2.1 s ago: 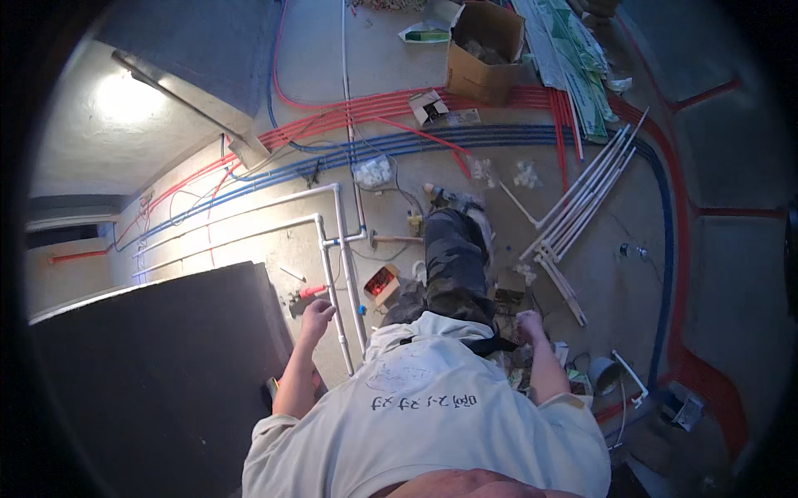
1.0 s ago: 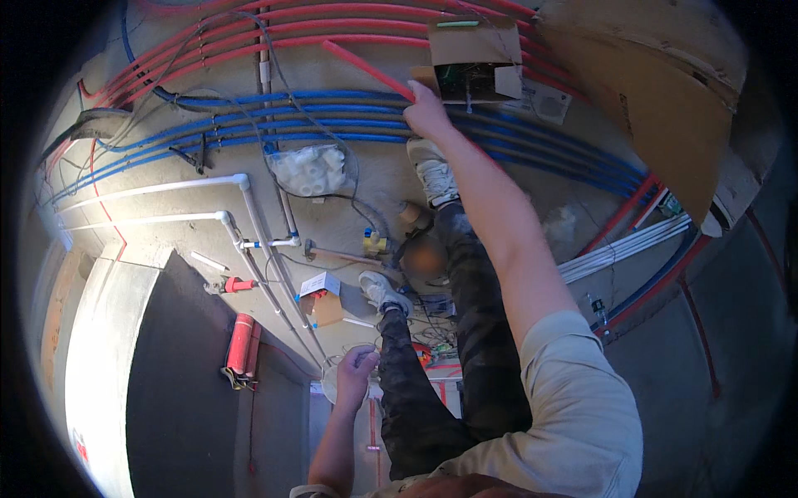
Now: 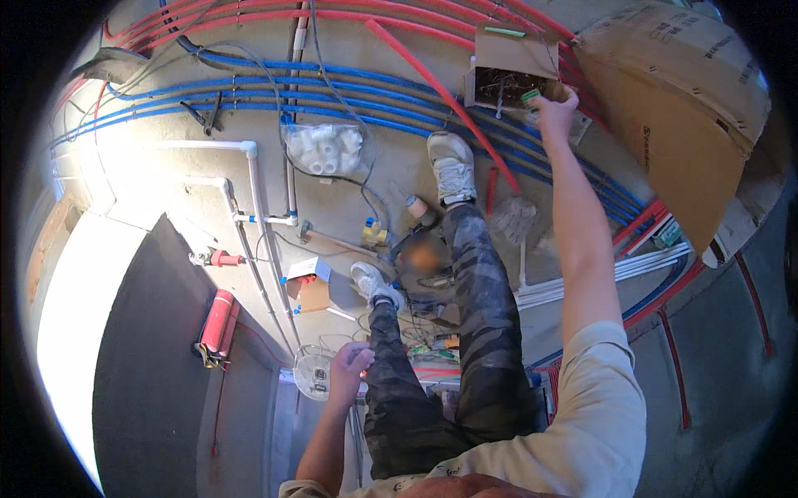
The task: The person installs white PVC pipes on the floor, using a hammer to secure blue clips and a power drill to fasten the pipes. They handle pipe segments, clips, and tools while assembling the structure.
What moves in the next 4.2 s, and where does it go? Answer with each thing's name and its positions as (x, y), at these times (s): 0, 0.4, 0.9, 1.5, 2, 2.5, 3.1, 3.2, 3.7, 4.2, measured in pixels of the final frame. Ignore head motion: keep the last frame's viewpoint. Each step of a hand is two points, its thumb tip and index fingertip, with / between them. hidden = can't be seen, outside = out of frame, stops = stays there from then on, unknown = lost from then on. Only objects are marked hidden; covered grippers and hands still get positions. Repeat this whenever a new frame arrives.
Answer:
wooden-handled hammer: (337, 242) (337, 242) (337, 242) (337, 242) (337, 242) (337, 242) (326, 228) (329, 225) (332, 223) (318, 221)
block of green wall plugs: (530, 95) (385, 323) (335, 400) (312, 430) (298, 428) (290, 406) (299, 340) (301, 329) (311, 280) (311, 280)
left hand: (366, 353)/(367, 347) (367, 345)/(378, 318) (352, 404)/(338, 380) (325, 433)/(316, 417) (292, 417)/(299, 420) (291, 397)/(288, 395) (320, 284)/(317, 278) (319, 284)/(318, 278) (305, 269)/(306, 264) (282, 230)/(280, 227)
right hand: (530, 96)/(560, 87) (406, 328)/(381, 312) (340, 404)/(336, 391) (313, 430)/(311, 425) (302, 423)/(303, 422) (284, 399)/(284, 394) (343, 239)/(342, 228) (347, 235)/(344, 225) (345, 233)/(344, 224) (312, 228)/(304, 221)

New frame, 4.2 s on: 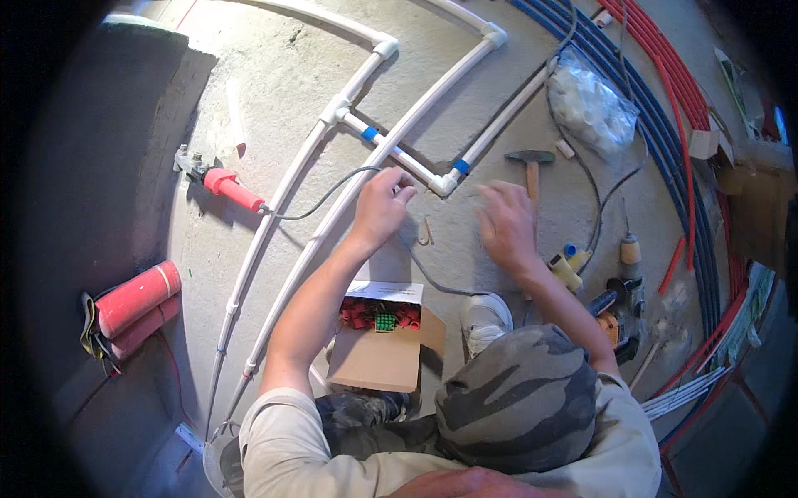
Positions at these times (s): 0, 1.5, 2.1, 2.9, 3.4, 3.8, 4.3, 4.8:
wooden-handled hammer: (532, 193) (532, 193) (532, 193) (532, 193) (532, 193) (532, 193) (531, 197) (448, 179)
left hand: (411, 191)/(409, 184) (361, 130)/(356, 131) (361, 128)/(357, 133) (365, 125)/(361, 133) (363, 129)/(363, 133) (364, 116)/(355, 117) (365, 120)/(357, 121) (458, 223)/(446, 174)
right hand: (481, 213)/(483, 190) (451, 192)/(451, 179) (452, 199)/(452, 191) (455, 201)/(455, 193) (456, 202)/(455, 195) (482, 207)/(481, 197) (522, 219)/(543, 192) (457, 192)/(447, 158)

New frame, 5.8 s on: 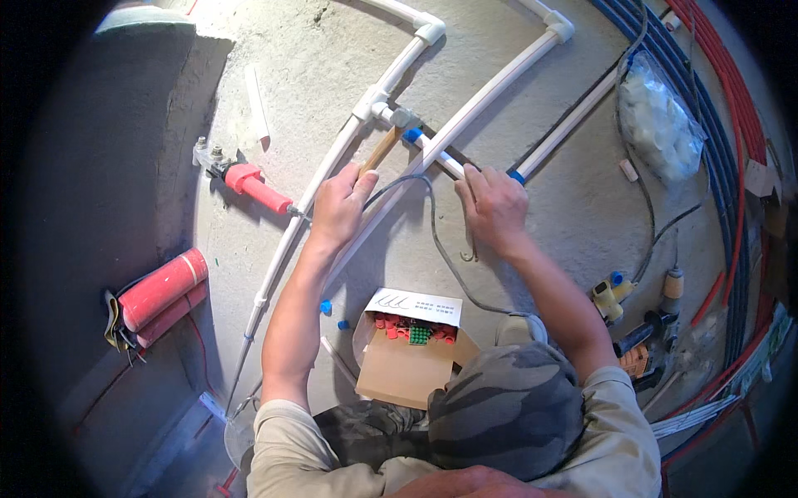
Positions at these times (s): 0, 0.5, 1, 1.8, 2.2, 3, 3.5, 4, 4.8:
wooden-handled hammer: (378, 154) (384, 153) (360, 156) (373, 149) (392, 153) (566, 239) (543, 268) stops
single green wall plug: hidden hidden hidden hidden hidden (650, 225) (598, 215) (540, 206) (529, 186)
left hand: (374, 175)/(363, 185) (382, 168)/(369, 181) (371, 171)/(361, 185) (376, 168)/(362, 178) (386, 171)/(371, 178) (552, 268)/(547, 256) (532, 245)/(536, 238) (496, 206)/(496, 190) (501, 214)/(502, 186)
right hand: (460, 187)/(468, 171) (464, 186)/(470, 169) (461, 188)/(466, 173) (462, 187)/(466, 172) (462, 186)/(467, 172) (634, 225)/(651, 214) (546, 241)/(540, 233) (545, 212)/(541, 203) (541, 191)/(539, 183)

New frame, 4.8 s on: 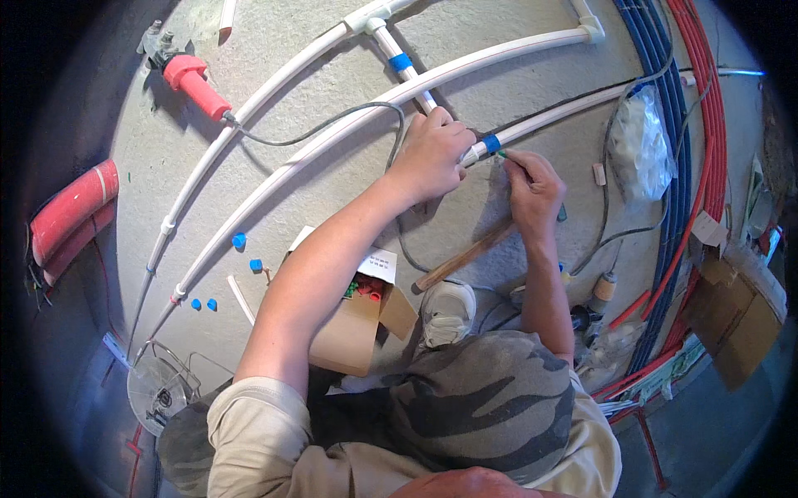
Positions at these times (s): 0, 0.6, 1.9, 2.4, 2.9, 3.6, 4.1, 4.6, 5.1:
wooden-handled hammer: (489, 240) (489, 240) (489, 240) (539, 233) (528, 213) (508, 204) (539, 227) (556, 228) (528, 229)
left hand: (461, 173)/(471, 146) (462, 170)/(472, 147) (457, 170)/(491, 153) (451, 173)/(488, 147) (456, 172)/(483, 140) (451, 164)/(474, 142) (454, 160)/(481, 139) (456, 165)/(480, 143) (403, 202)/(420, 194)
right hand: (512, 162)/(513, 154) (505, 151)/(512, 142) (491, 220)/(507, 236) (526, 225)/(530, 220) (515, 231)/(523, 215) (505, 225)/(514, 206) (521, 234)/(529, 217) (537, 233)/(551, 216) (521, 220)/(513, 211)

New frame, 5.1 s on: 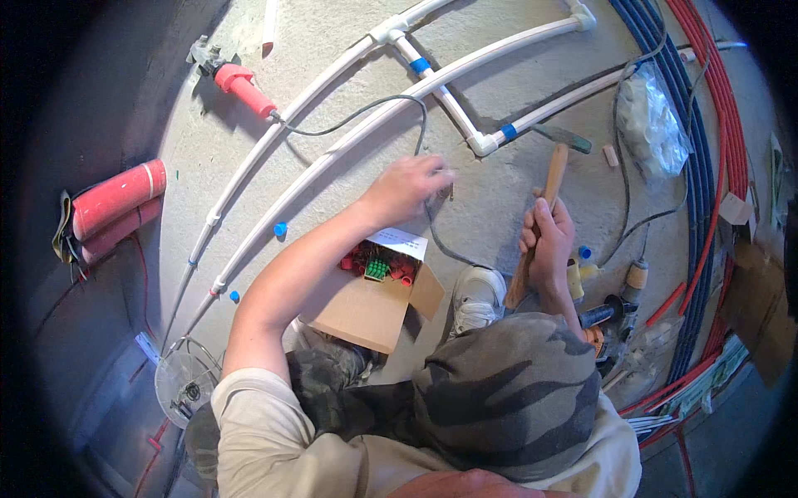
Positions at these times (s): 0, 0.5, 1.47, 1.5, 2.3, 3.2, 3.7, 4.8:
wooden-handled hammer: (547, 205) (553, 185) (516, 147) (517, 149) (502, 135) (493, 88) (496, 89) (473, 81)
metal hook nail: (450, 190) (448, 136) (421, 59) (423, 60) (422, 64) hidden hidden hidden
left hand: (431, 189)/(446, 181) (457, 153)/(463, 131) (416, 64)/(416, 61) (417, 65)/(417, 62) (414, 68)/(413, 69) (423, 72)/(421, 72) (397, 41)/(383, 20) (411, 57)/(395, 23)
right hand: (542, 201)/(535, 195) (536, 195)/(531, 193) (493, 165)/(497, 148) (494, 167)/(498, 150) (487, 159)/(496, 134) (486, 125)/(494, 121) (484, 131)/(492, 127) (476, 116)/(490, 118)

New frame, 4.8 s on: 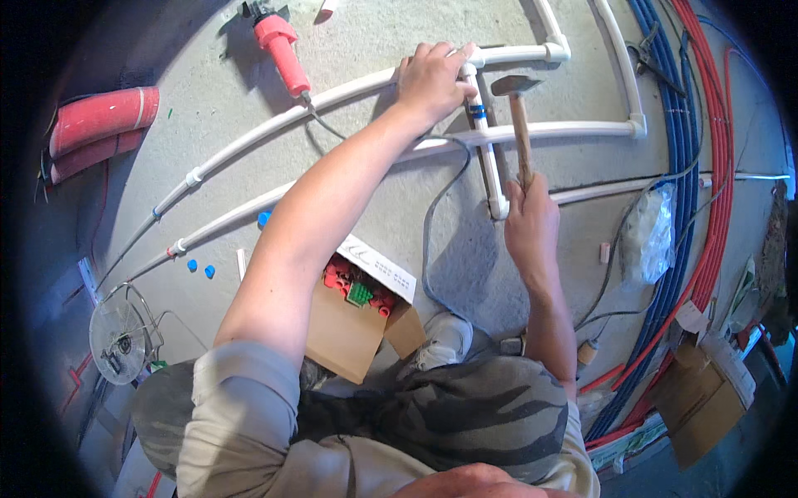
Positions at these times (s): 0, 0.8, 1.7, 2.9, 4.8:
wooden-handled hammer: (524, 149) (528, 156) (522, 157) (520, 273) (500, 314)
left hand: (472, 93)/(473, 52) (474, 90)/(475, 48) (474, 91)/(477, 49) (340, 304)/(349, 291) (360, 225)/(353, 212)
right hand: (513, 183)/(523, 189) (513, 192)/(522, 197) (513, 192)/(524, 200) (503, 294)/(515, 289) (414, 398)/(415, 393)

